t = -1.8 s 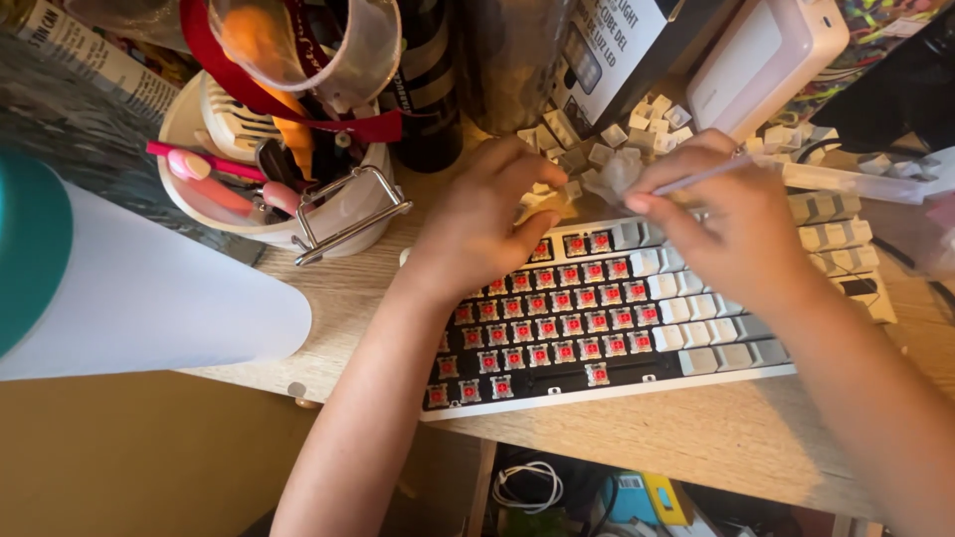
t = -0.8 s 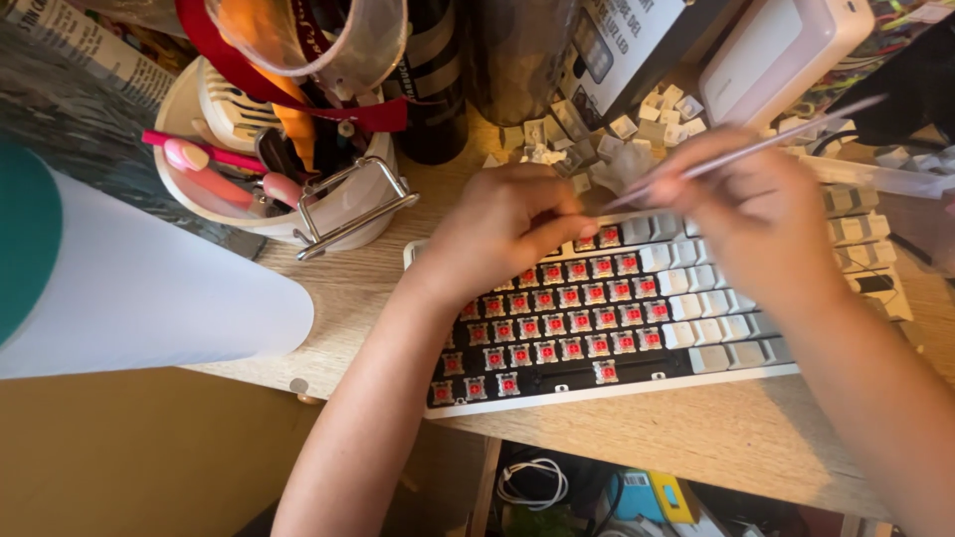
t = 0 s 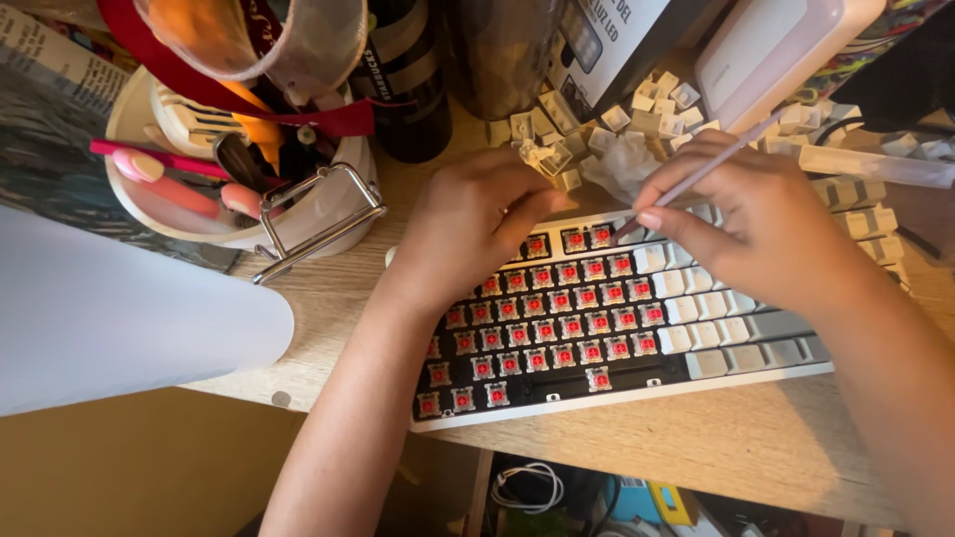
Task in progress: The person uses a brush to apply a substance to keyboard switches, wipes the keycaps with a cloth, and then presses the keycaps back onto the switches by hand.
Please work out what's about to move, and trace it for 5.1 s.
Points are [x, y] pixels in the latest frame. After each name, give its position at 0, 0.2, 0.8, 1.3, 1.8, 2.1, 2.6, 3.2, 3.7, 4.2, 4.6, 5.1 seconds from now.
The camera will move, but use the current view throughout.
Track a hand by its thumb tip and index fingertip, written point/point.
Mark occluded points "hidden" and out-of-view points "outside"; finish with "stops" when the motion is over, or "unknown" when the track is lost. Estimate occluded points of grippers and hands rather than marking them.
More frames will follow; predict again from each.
thin lilac brush: [698, 173] [739, 161] [722, 182] [700, 197] [667, 204] [724, 191] [691, 226] [688, 204] [468, 211] [413, 205] [460, 148] [522, 151]
left hand: [559, 196]/[548, 192] [535, 191]/[559, 173] [550, 201]/[560, 195] [553, 208]/[559, 200] [563, 227]/[555, 207] [574, 264]/[558, 221] [641, 382]/[637, 328] [628, 378]/[624, 333] [361, 279]/[371, 239] [362, 271]/[366, 229] [372, 270]/[374, 238] [420, 251]/[415, 239]
right hand: [643, 223]/[644, 211] [670, 214]/[668, 213] [656, 207]/[645, 212] [627, 232]/[625, 239] [622, 230]/[620, 229] [659, 242]/[649, 230] [648, 266]/[654, 250] [642, 232]/[647, 223] [454, 251]/[454, 243] [408, 232]/[408, 225] [436, 201]/[439, 195] [491, 177]/[495, 170]

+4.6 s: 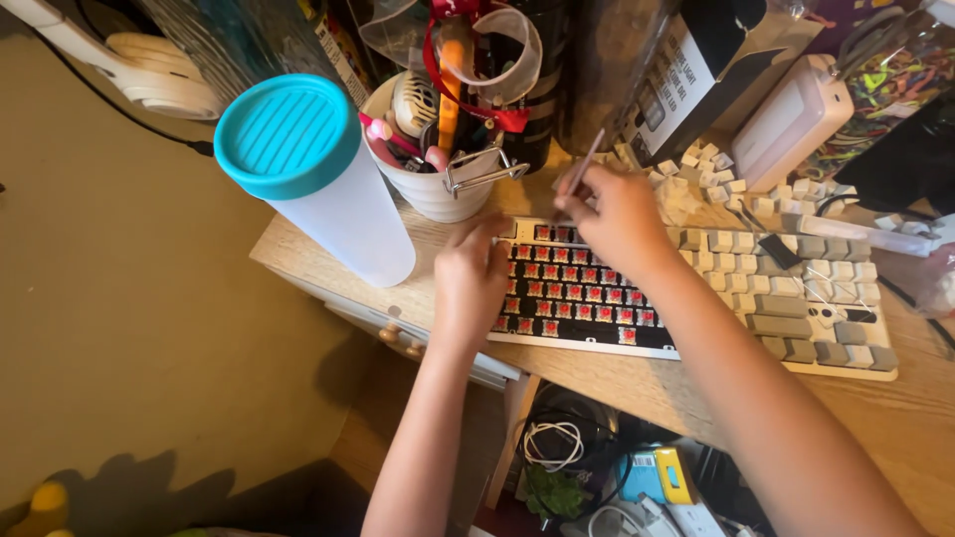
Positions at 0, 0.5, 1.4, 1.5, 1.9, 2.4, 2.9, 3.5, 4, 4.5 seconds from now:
thin lilac brush: [579, 173] [622, 179] [731, 172] [698, 233] [730, 247] [760, 273] [754, 314] stops
black-handled wire keycap puller: [779, 252] [779, 252] hidden hidden hidden hidden [818, 274] [758, 203] [741, 203] [750, 206]
left hand: [497, 242]/[505, 220] [533, 236]/[533, 226] [608, 228]/[593, 236] [626, 232]/[599, 246] [659, 263]/[666, 247] [679, 270]/[682, 254] [732, 296]/[752, 281] [690, 241]/[686, 227] [679, 240]/[676, 223] [676, 240]/[680, 220]
right hand: [549, 208]/[552, 204] [594, 197]/[598, 192] [689, 193]/[690, 190] [683, 260]/[681, 250] [703, 267]/[704, 257] [746, 285]/[757, 269] [803, 304]/[811, 287] [699, 223]/[700, 211] [696, 226]/[704, 226] [695, 230]/[707, 232]

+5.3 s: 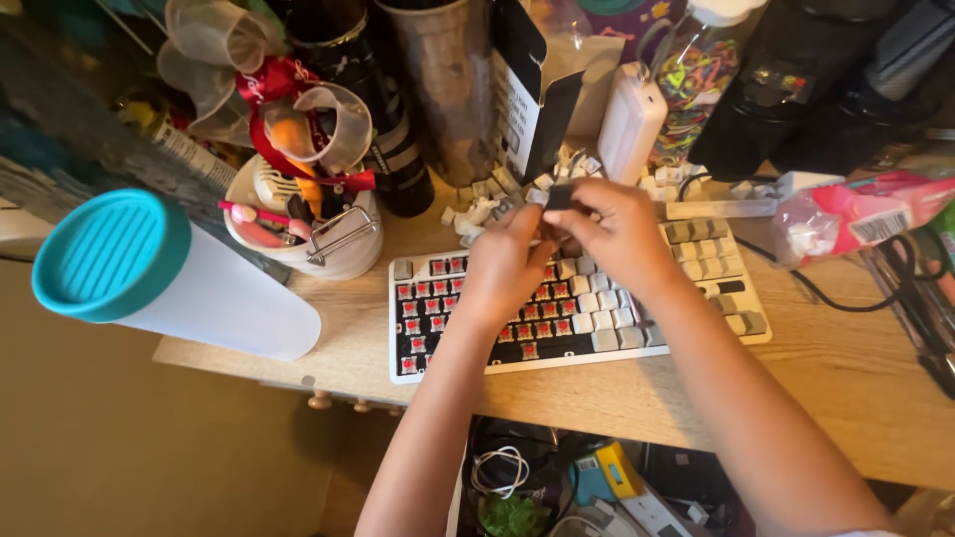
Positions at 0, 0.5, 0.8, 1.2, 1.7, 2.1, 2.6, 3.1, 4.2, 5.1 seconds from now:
thin lilac brush: [630, 295] [630, 295] [630, 295] [630, 295] [612, 280] [634, 183] [623, 167] [652, 147] [638, 157] [638, 153]
black-handled wire keycap puller: [560, 198] [595, 186] [693, 150] [655, 244] [650, 237] stops
grey keycap: [568, 237] [581, 233] [620, 247] [598, 261] [538, 248] [520, 216] [559, 185] [565, 184] stops
left hand: [550, 243]/[543, 219] [579, 246]/[580, 224] [611, 255]/[616, 231] [594, 241]/[602, 239] [543, 259]/[548, 225] [531, 229]/[527, 200] [570, 195]/[559, 169] [569, 198]/[557, 176] [570, 206]/[563, 187] [574, 199]/[567, 179]
right hand: [553, 216]/[554, 207] [584, 215]/[587, 205] [664, 181]/[662, 182] [663, 256]/[675, 253] [621, 285]/[637, 278] [627, 186]/[629, 178] [583, 183]/[581, 173] [602, 166]/[602, 157] [594, 169]/[598, 172] [591, 170]/[590, 172]

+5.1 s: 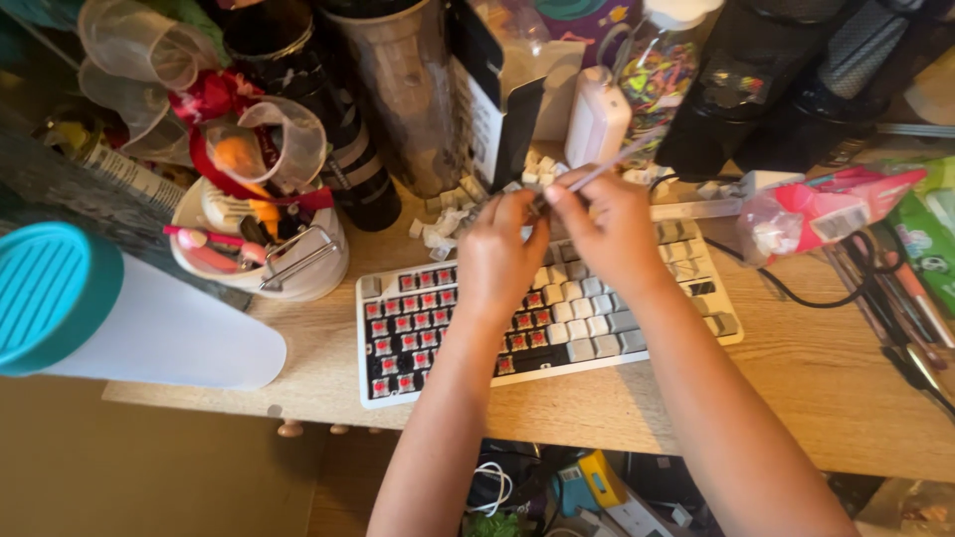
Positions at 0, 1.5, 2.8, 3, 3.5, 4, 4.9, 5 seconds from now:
thin lilac brush: [600, 169] [588, 62] [616, 31] [592, 71] [599, 55] [605, 44] [593, 65] [597, 25]
grey keycap: [536, 206] [560, 133] [560, 126] [563, 124] [558, 129] [547, 122] [549, 124] [554, 127]
left hand: [540, 216]/[531, 196] [567, 147]/[553, 115] [565, 142]/[556, 114] [566, 144]/[555, 115] [567, 142]/[550, 112] [557, 138]/[543, 109] stops
right hand: [554, 187]/[554, 189] [565, 91]/[563, 108] [569, 71]/[568, 96] [570, 69]/[568, 91] [571, 72]/[568, 96] [571, 69]/[563, 84] [580, 66]/[567, 88] [568, 75]/[562, 100]

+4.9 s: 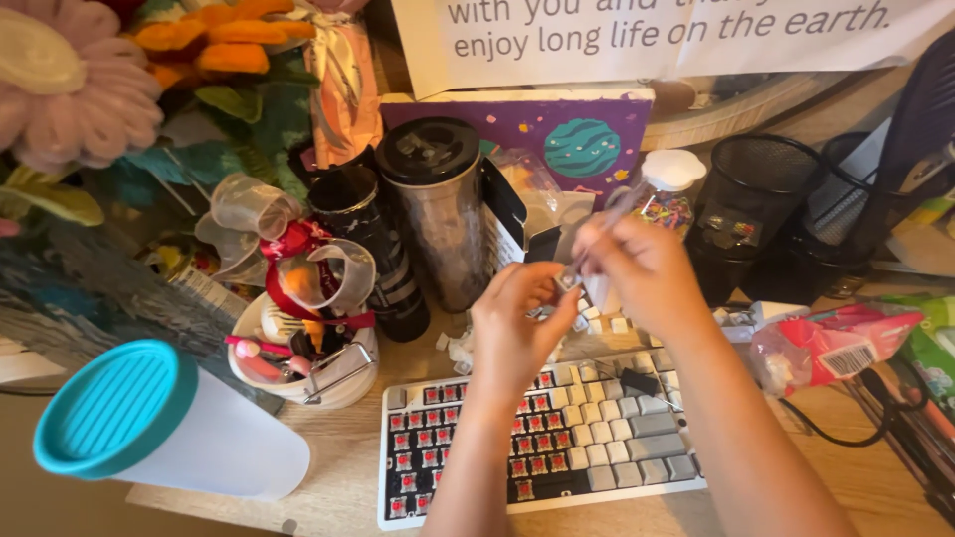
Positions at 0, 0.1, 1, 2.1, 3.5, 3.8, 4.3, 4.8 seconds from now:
thin lilac brush: [603, 231] [605, 202] [602, 210] [597, 236] [604, 235] [617, 231] [617, 230] [606, 232]
right hand: [592, 234]/[582, 247] [582, 239]/[578, 255] [576, 251]/[571, 262] [569, 257]/[572, 261] [571, 264]/[572, 264] [575, 260]/[572, 259] [575, 255]/[571, 256] [574, 252]/[573, 253]

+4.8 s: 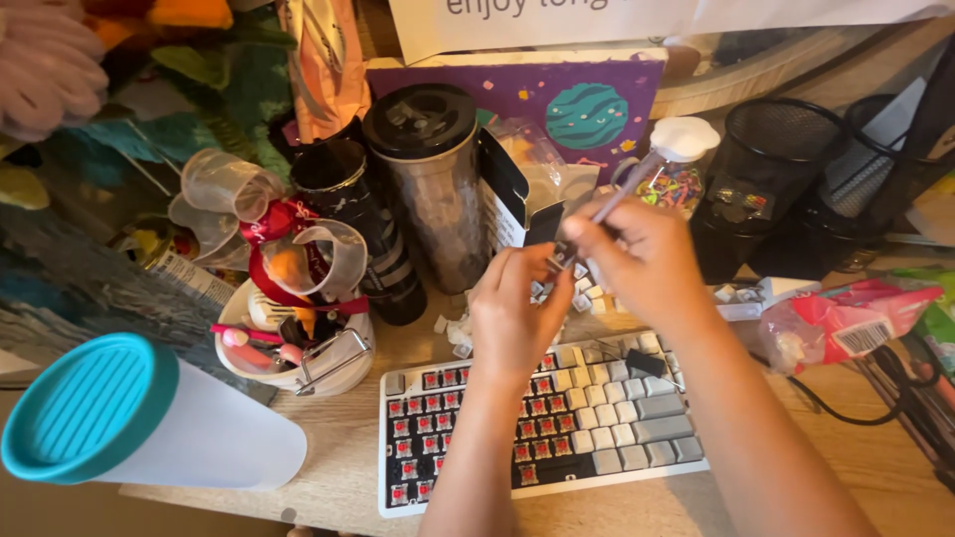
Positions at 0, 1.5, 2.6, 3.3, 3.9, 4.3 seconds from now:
thin lilac brush: [610, 204] [609, 190] [615, 216] [620, 200] [609, 261] hidden
grey keycap: [561, 257] [570, 262] [561, 261] [570, 264] [550, 255] [527, 278]
left hand: [566, 267]/[550, 255] [566, 272]/[556, 259] [564, 272]/[548, 254] [571, 276]/[556, 258] [556, 267]/[539, 249] [539, 286]/[522, 272]
right hand: [576, 227]/[574, 228] [578, 218]/[580, 239] [563, 252]/[568, 252] [575, 228]/[577, 232] [587, 290]/[595, 282] [572, 339]/[572, 331]

